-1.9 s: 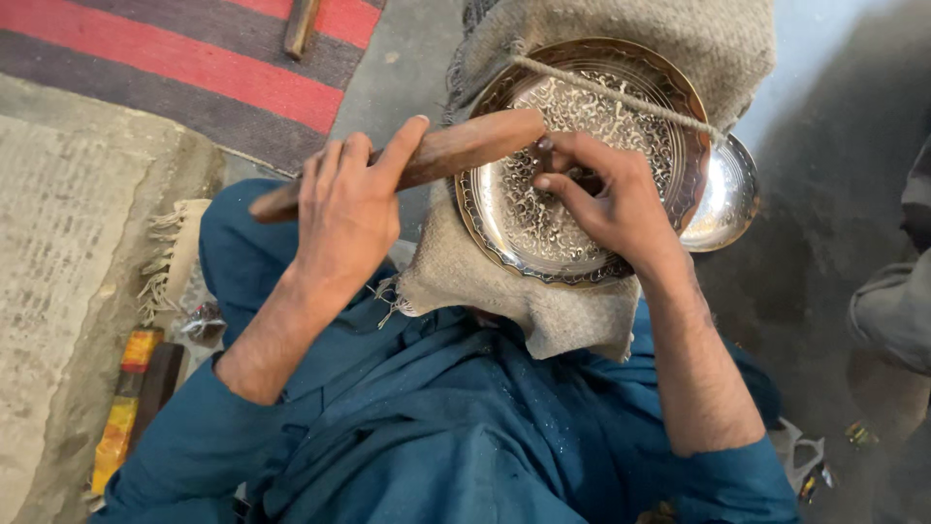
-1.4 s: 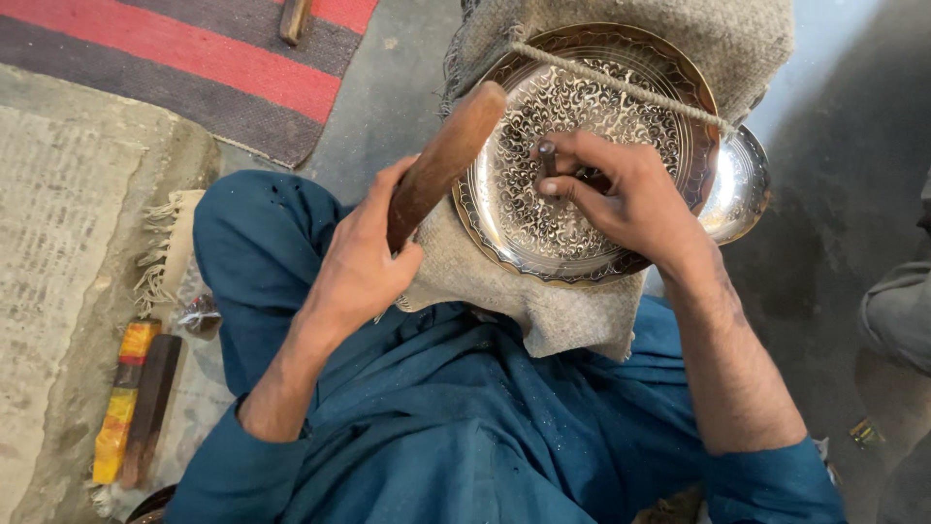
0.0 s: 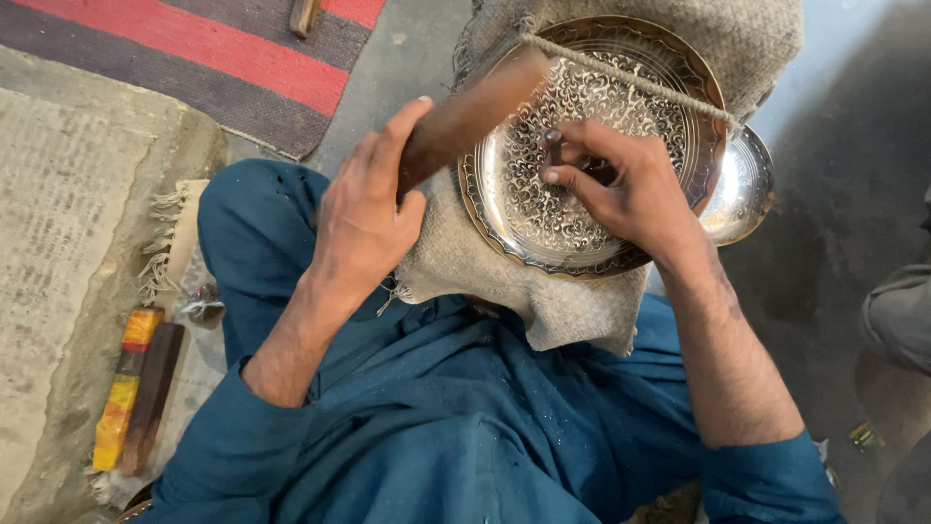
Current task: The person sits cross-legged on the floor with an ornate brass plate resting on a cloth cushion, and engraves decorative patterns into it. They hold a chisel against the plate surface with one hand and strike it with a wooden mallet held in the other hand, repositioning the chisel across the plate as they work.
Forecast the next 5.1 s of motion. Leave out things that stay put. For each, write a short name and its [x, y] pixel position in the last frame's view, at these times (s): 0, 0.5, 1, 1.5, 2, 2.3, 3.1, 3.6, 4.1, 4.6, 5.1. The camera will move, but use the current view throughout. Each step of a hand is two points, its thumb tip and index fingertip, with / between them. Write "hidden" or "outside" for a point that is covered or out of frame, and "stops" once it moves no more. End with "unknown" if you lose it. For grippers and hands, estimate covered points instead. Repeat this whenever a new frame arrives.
wooden stick mallet: [433, 143] [420, 163] [423, 142] [412, 160] [403, 165] [366, 274] [415, 357] stops
small metal chisel: [554, 151] [556, 153] [555, 150] [556, 152] [556, 152] [727, 116] hidden hidden hidden [734, 341] [786, 297]
left hand: [410, 188]/[426, 100] [404, 184]/[431, 105] [408, 182]/[418, 99] [398, 182]/[423, 112] [387, 177]/[418, 115] [373, 310]/[370, 257] [481, 223]/[452, 214] [502, 73]/[503, 57] [375, 161]/[380, 147] [356, 194]/[352, 172] [392, 243]/[386, 250]
right hand: [549, 177]/[555, 148] [547, 176]/[553, 150] [547, 175]/[552, 135] [549, 177]/[551, 136] [551, 177]/[549, 139] [710, 135]/[727, 110] [685, 164]/[683, 144] [677, 161]/[693, 128] [651, 299]/[632, 281] [719, 311]/[707, 342] [763, 311]/[768, 289]

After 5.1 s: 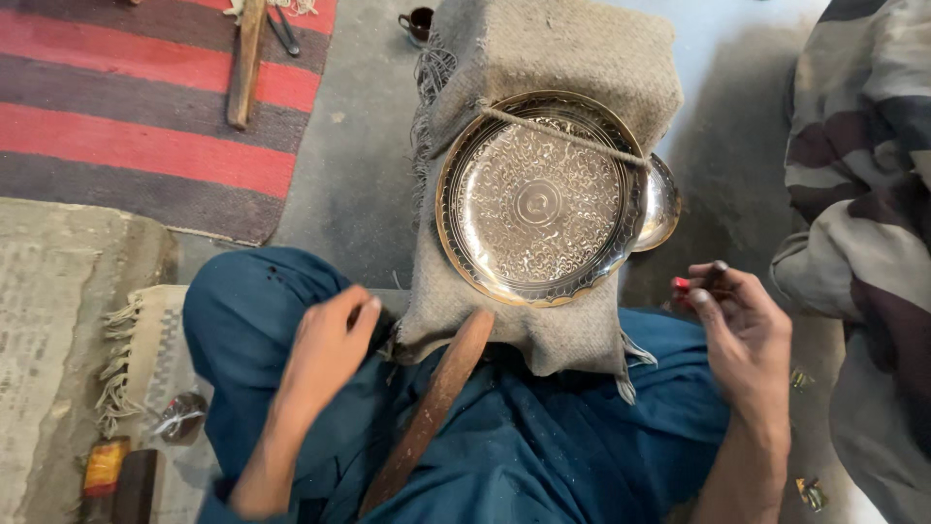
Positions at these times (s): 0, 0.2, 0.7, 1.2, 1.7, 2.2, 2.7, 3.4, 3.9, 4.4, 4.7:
wooden stick mallet: [429, 410] [429, 410] [401, 346] [401, 256] [414, 190] [394, 180] [368, 191] [423, 164] [413, 164] [443, 149] [402, 165]
small metal chisel: [711, 278] [661, 249] [546, 196] [517, 199] [518, 196] [515, 202] [523, 188] stops
left hand: [372, 304]/[365, 312] [399, 390]/[395, 390] [418, 389]/[400, 357] [393, 303]/[382, 249] [382, 245]/[384, 186] [369, 205]/[419, 142] [354, 212]/[391, 146] [385, 202]/[423, 113] [375, 186]/[424, 117] [381, 195]/[421, 118] [375, 186]/[424, 118]
right hand: [698, 293]/[697, 275] [660, 258]/[658, 241] [537, 211]/[544, 179] [509, 214]/[511, 179] [509, 211]/[515, 180] [505, 214]/[512, 194] [509, 205]/[514, 176] stops

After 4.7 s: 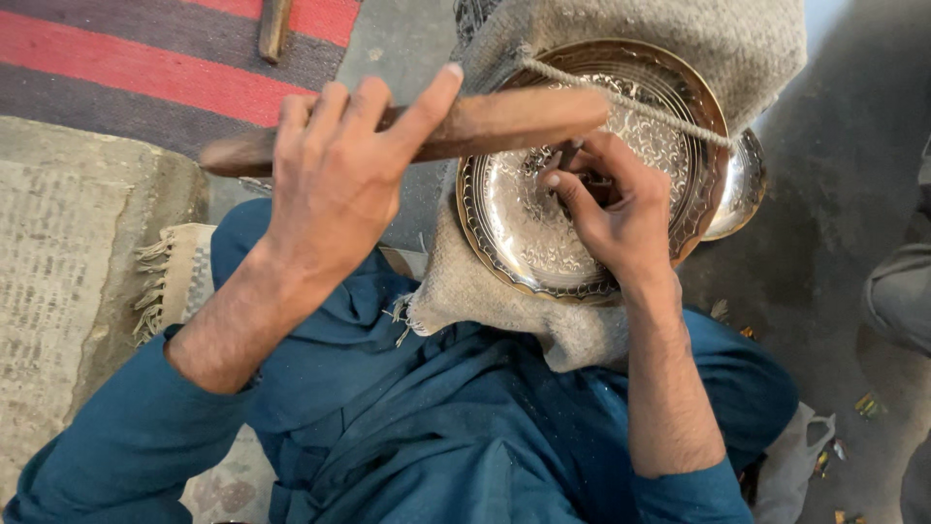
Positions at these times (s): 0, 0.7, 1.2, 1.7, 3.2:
wooden stick mallet: [404, 134] [421, 157] [424, 165] [391, 176] [409, 167]
small metal chisel: [564, 160] [557, 163] [548, 171] [552, 156] [547, 163]
left hand: [394, 146]/[453, 66] [392, 214]/[407, 121] [401, 229]/[408, 133] [374, 218]/[390, 130] [393, 185]/[416, 104]
right hand: [549, 176]/[565, 144] [548, 190]/[550, 145] [542, 191]/[543, 147] [543, 179]/[549, 133] [537, 182]/[548, 158]

